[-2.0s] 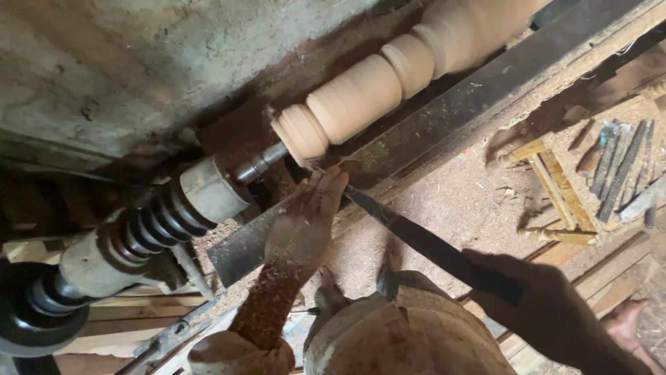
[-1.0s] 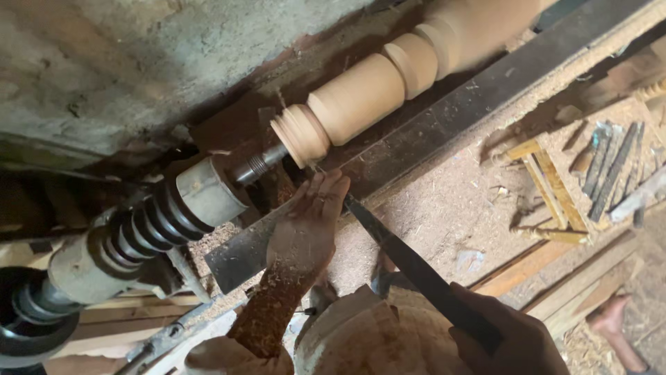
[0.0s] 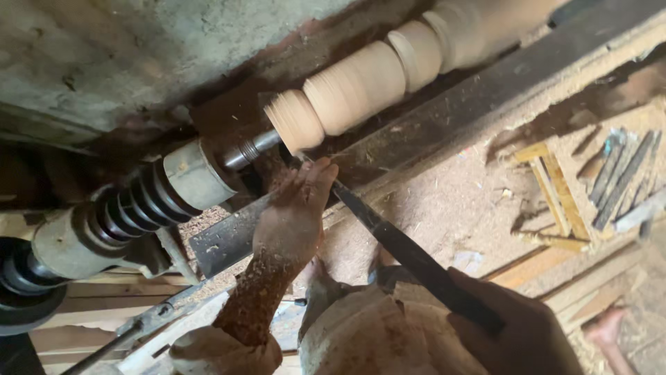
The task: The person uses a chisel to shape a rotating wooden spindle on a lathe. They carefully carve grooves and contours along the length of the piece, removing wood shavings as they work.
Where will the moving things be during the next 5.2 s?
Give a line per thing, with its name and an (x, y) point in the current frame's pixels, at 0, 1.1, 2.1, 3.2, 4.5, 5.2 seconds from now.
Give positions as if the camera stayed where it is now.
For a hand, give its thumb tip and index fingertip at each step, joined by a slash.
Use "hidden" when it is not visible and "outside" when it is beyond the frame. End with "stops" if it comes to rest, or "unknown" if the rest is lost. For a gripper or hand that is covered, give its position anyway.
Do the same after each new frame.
long dark metal turning chisel: (404, 250) (402, 253) (415, 224) (375, 275) (369, 274) (415, 223)
left hand: (304, 209)/(327, 165) (315, 205)/(331, 164) (311, 207)/(329, 163) (313, 212)/(333, 169) (314, 211)/(333, 169) (305, 195)/(331, 155)
right hand: (453, 319)/(459, 270) (453, 325)/(461, 281) (481, 284)/(478, 247) (403, 361)/(420, 320) (398, 365)/(411, 321) (485, 286)/(477, 244)

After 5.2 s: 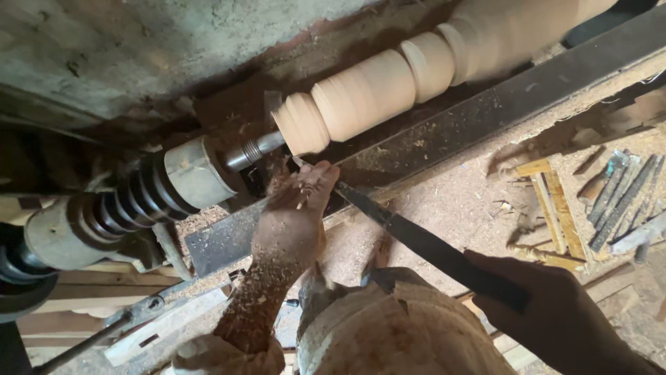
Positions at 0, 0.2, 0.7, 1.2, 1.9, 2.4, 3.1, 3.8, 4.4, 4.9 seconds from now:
long dark metal turning chisel: (414, 235) (410, 247) (376, 277) (352, 292) (402, 266) (403, 257) (355, 286) (381, 270) (399, 251) (417, 255)
left hand: (305, 199)/(335, 161) (304, 208)/(329, 168) (307, 211)/(330, 170) (312, 214)/(335, 175) (308, 218)/(329, 169) (307, 212)/(324, 168) (312, 214)/(332, 173) (311, 212)/(330, 170) (308, 206)/(330, 166) (351, 191)/(374, 163)
right hand: (481, 303)/(475, 260) (467, 319)/(467, 271) (405, 365)/(418, 320) outside/(386, 343) (448, 338)/(452, 292) (457, 333)/(460, 286) outside/(391, 333) (416, 351)/(432, 306) (446, 324)/(453, 279) (448, 341)/(461, 305)

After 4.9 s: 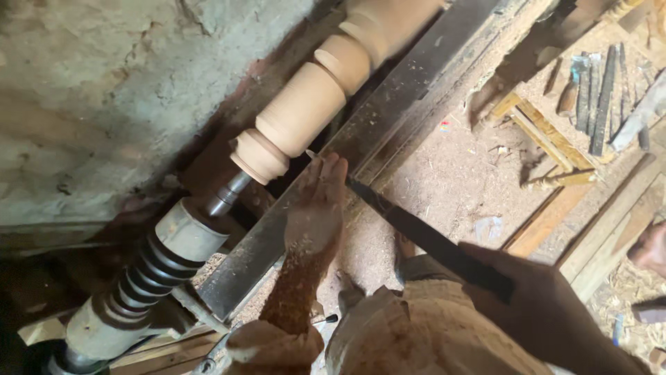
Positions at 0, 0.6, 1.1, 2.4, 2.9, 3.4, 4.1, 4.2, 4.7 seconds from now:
long dark metal turning chisel: (410, 226) (398, 240) (408, 233) (399, 218) (397, 217) (382, 241) (375, 247) (391, 239) (418, 206)
left hand: (331, 195)/(338, 162) (328, 193)/(335, 159) (336, 189)/(331, 166) (325, 197)/(321, 163) (325, 184)/(317, 161) (320, 202)/(317, 170) (326, 204)/(321, 168) (333, 198)/(332, 165) (328, 194)/(336, 154)
right hand: (470, 292)/(471, 255) (443, 313)/(447, 267) (467, 299)/(462, 256) (458, 277)/(451, 232) (465, 276)/(454, 231) (436, 304)/(420, 252) (419, 316)/(415, 266) (448, 317)/(445, 274) (482, 261)/(467, 222)

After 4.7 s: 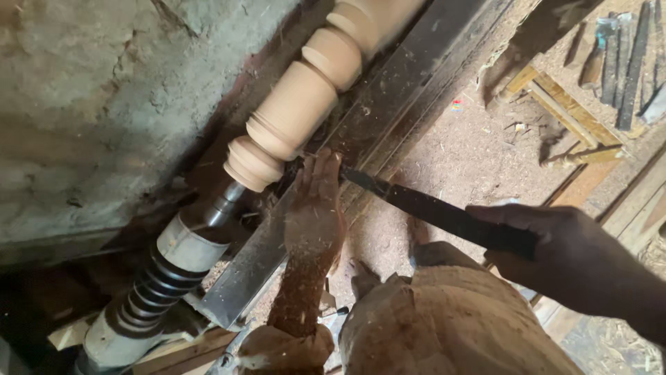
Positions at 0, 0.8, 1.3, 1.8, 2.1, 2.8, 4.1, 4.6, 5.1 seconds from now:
long dark metal turning chisel: (419, 205) (409, 225) (385, 235) (418, 202) (424, 190) (390, 235) (419, 209) (390, 236) (427, 196)
right hand: (488, 261)/(473, 219) (468, 295)/(464, 248) (428, 324)/(436, 268) (496, 259)/(476, 210) (512, 238)/(489, 193) (443, 312)/(441, 260) (490, 281)/(481, 235) (438, 319)/(444, 270) (510, 250)/(492, 207)

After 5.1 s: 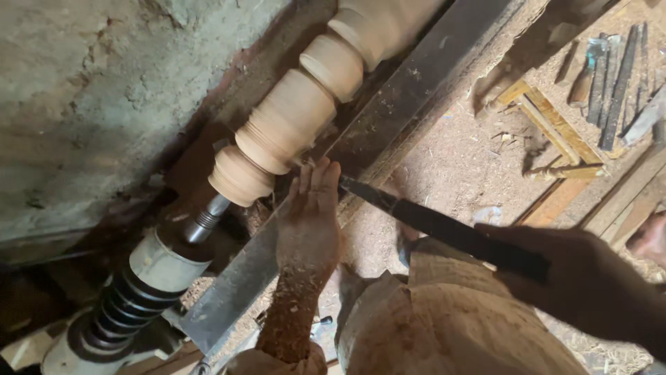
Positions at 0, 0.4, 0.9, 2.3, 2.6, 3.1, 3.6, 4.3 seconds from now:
long dark metal turning chisel: (423, 218) (408, 241) (394, 252) (419, 220) (409, 245) (389, 255) (427, 196) (386, 256)
left hand: (328, 212)/(328, 162) (319, 202)/(325, 161) (325, 206)/(330, 165) (320, 198)/(323, 169) (320, 203)/(322, 166) (322, 193)/(327, 163) (327, 202)/(327, 161) (326, 199)/(333, 163)
right hand: (502, 277)/(485, 230) (469, 312)/(462, 264) (449, 332)/(449, 284) (496, 280)/(485, 231) (472, 316)/(466, 266) (434, 336)/(440, 282) (510, 240)/(488, 196) (432, 343)/(437, 285)

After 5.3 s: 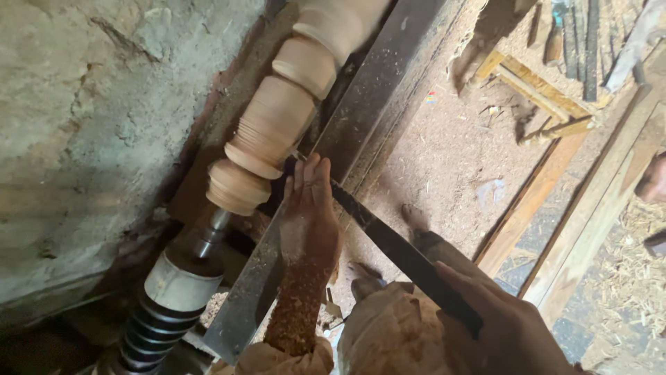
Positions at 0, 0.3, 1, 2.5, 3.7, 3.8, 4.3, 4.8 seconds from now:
long dark metal turning chisel: (389, 242) (404, 234) (416, 167) (412, 174) (414, 194) (414, 210) (389, 236) (417, 203)
right hand: (445, 317)/(445, 267) (470, 305)/(463, 251) (499, 193)/(463, 158) (511, 195)/(472, 166) (491, 231)/(466, 191) (494, 259)/(476, 215) (455, 315)/(445, 257) (496, 250)/(474, 203)

